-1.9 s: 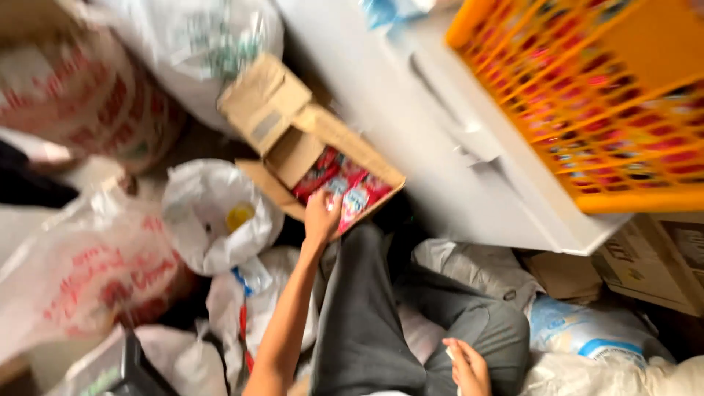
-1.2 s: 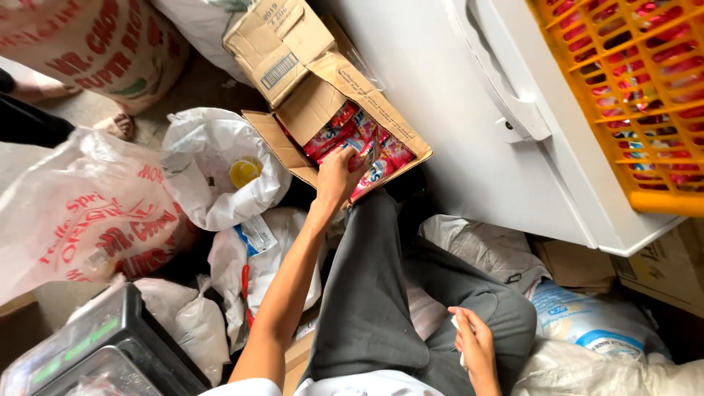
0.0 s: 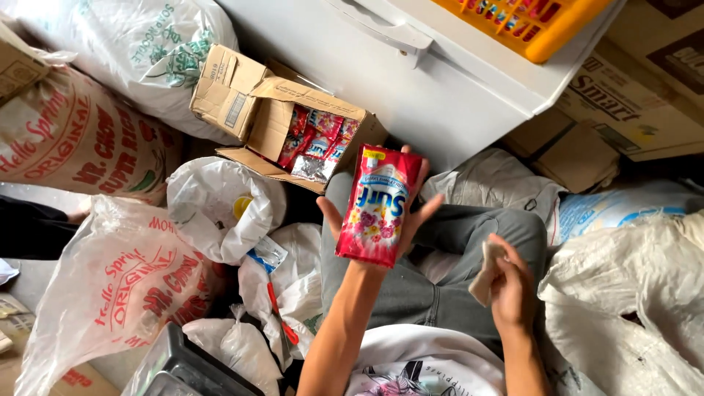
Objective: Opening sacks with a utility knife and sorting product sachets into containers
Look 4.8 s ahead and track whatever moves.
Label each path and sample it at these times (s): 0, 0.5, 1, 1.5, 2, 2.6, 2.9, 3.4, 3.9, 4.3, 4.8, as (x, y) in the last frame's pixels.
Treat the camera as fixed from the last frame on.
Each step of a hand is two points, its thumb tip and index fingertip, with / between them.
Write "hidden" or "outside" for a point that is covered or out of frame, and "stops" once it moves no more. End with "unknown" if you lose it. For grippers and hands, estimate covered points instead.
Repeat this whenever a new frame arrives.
small white wiping cloth: (485, 273) (432, 250) (431, 234) (452, 228) (428, 250) (442, 238) (469, 216) (427, 246) (421, 233) (404, 244) (417, 228)
red Surf detergent sachet: (378, 206) (441, 228) (436, 236) (423, 235) (429, 231) (445, 221) (440, 224) (425, 237) (426, 240) (428, 238) (415, 240)
left hand: (318, 201)/(388, 152) (385, 218)/(448, 214) (407, 220)/(438, 210) (387, 210)/(440, 209) (391, 191)/(434, 217) (387, 211)/(442, 217) (387, 210)/(445, 216) (390, 210)/(438, 202) (392, 208)/(446, 204) (389, 208)/(438, 207) (387, 207)/(439, 203)
right hand: (501, 262)/(490, 237) (391, 296)/(408, 246) (402, 273)/(418, 234) (408, 267)/(424, 221) (390, 299)/(406, 243) (404, 276)/(425, 227) (434, 257)/(463, 213) (392, 299)/(401, 240) (414, 249)/(415, 230) (403, 249)/(413, 249) (412, 229)/(418, 233)

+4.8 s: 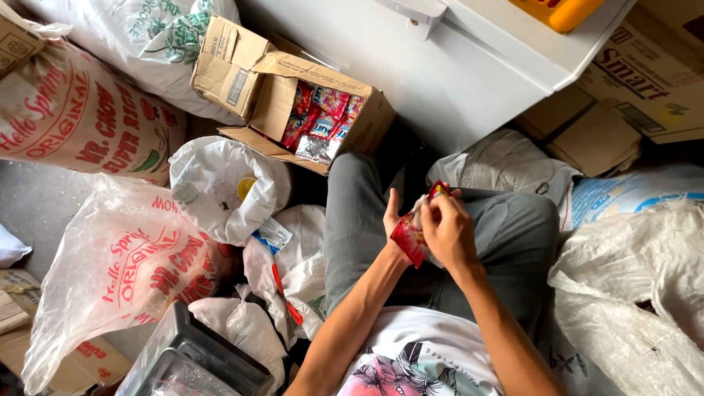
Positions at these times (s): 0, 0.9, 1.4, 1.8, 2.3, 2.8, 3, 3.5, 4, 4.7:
small white wiping cloth: (424, 211) (460, 238) (458, 268) (467, 279) (426, 263) (426, 255) (431, 218) (433, 220) (459, 216) (442, 222)
red Surf detergent sachet: (421, 223) (431, 230) (435, 235) (431, 253) (442, 216) (433, 222) (425, 222) (434, 226) (434, 235) (428, 238)
left hand: (393, 190)/(447, 186) (418, 200)/(445, 183) (442, 213)/(435, 182) (431, 252)/(451, 229) (409, 219)/(441, 217) (395, 189)/(445, 205) (384, 189)/(440, 199) (386, 196)/(441, 210) (406, 204)/(455, 205) (395, 197)/(453, 204)
right hand: (419, 212)/(425, 217) (471, 222)/(468, 227) (465, 235)/(458, 228) (459, 242)/(447, 239) (428, 250)/(426, 247) (407, 249)/(408, 250) (434, 217)/(433, 215) (431, 227)/(422, 222) (463, 206)/(459, 203) (452, 208)/(444, 204)

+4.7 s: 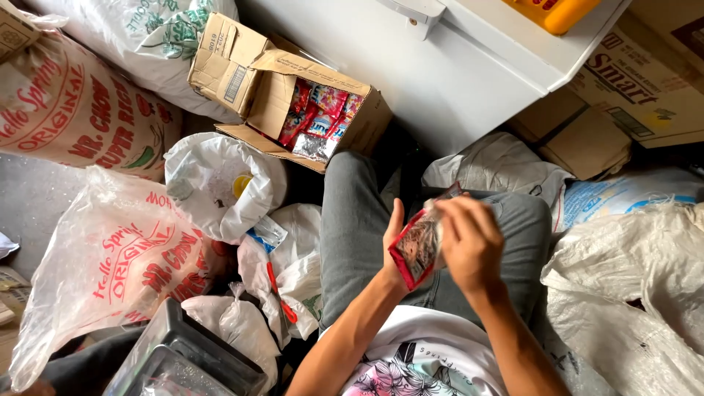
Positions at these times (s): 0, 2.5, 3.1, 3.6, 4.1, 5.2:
small white wiping cloth: (437, 222) (611, 117) (459, 271) (463, 272) (430, 235) (429, 243)
red Surf detergent sachet: (422, 240) outside hidden hidden hidden hidden
red Surf detergent sachet: (312, 146) (312, 146) (296, 148) (251, 118) (370, 225) (438, 214)
left hand: (391, 198)/(447, 206) (383, 195)/(411, 202) (326, 180)/(327, 165) (311, 147)/(318, 161) (395, 193)/(408, 207) (407, 217)/(448, 207)
right hand: (446, 209)/(439, 205) (668, 39)/(632, 47) (450, 250)/(444, 251) (467, 249)/(453, 246) (430, 245)/(430, 225) (406, 332)/(406, 245)

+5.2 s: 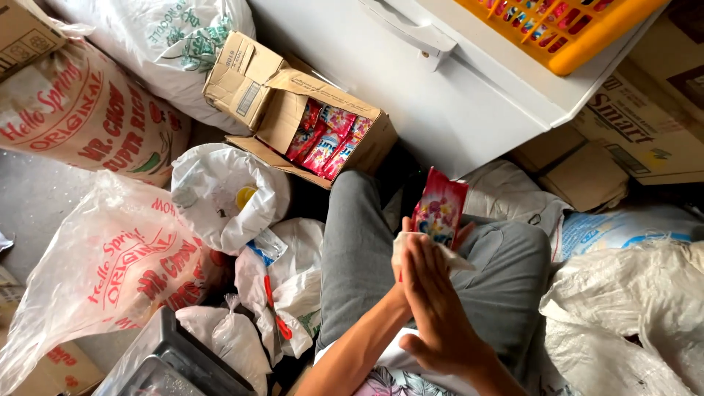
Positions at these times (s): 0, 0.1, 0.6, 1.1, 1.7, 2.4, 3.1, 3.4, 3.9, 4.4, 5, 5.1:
small white wiping cloth: (427, 251) (438, 237) (425, 236) (411, 246) (431, 237) (456, 240) (443, 241) (431, 260) (458, 297) (474, 281) (521, 250) (447, 247)
red Surf detergent sachet: (438, 218) (434, 224) (422, 235) (426, 250) (433, 258) (429, 257) (432, 254) (440, 243) (458, 243) (431, 236) (438, 227) (439, 236)
left hand: (405, 226)/(446, 218) (407, 231)/(423, 229) (359, 227)/(426, 223) (365, 226)/(435, 226) (381, 231)/(440, 239) (383, 225)/(455, 232) (396, 225)/(461, 229) (385, 225)/(452, 227) (450, 244)/(465, 212) (437, 243)/(451, 208) (382, 195)/(452, 178) (400, 213)/(457, 219)
right hand: (400, 338)/(403, 252) (398, 313)/(407, 232) (400, 331)/(398, 260) (420, 258)/(418, 246) (419, 305)/(427, 238) (441, 283)/(459, 216) (430, 286)/(450, 223) (405, 317)/(423, 255) (448, 305)/(441, 282) (449, 265)/(439, 265) (521, 250)/(520, 230) (443, 271)/(441, 226)

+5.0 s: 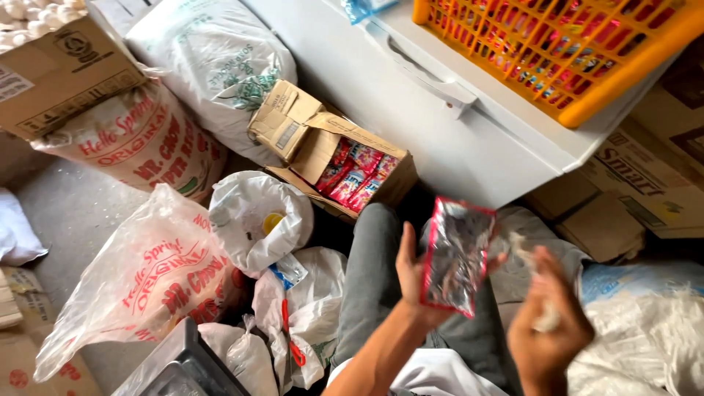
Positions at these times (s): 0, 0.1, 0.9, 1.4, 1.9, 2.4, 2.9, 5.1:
small white wiping cloth: (537, 284) (465, 275) (443, 228) (431, 242) (433, 271) (458, 306) (476, 332) hidden
red Surf detergent sachet: (456, 256) (457, 267) (430, 268) (435, 253) (427, 256) (429, 260) (440, 256) outside
left hand: (406, 221)/(472, 211) (420, 242)/(475, 251) (400, 248)/(447, 240) (394, 232)/(441, 237) (389, 228)/(434, 214) (394, 243)/(442, 239) (438, 231)/(458, 228) unknown
right hand: (537, 285)/(536, 264) (460, 298)/(460, 255) (413, 283)/(439, 227) (402, 311)/(419, 241) (398, 339)/(418, 274) (411, 316)/(435, 258) (490, 317)/(478, 315) outside

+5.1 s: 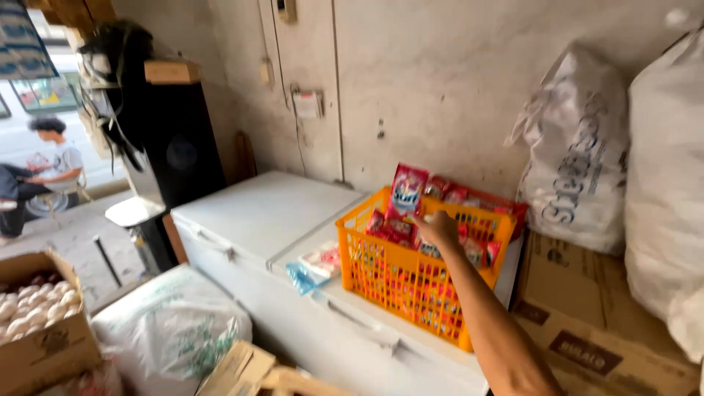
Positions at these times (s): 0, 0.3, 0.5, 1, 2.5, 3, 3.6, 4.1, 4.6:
red Surf detergent sachet: (407, 192) (391, 219) hidden hidden hidden hidden hidden hidden hidden
right hand: (414, 213)/(424, 219) outside outside outside outside outside outside outside outside

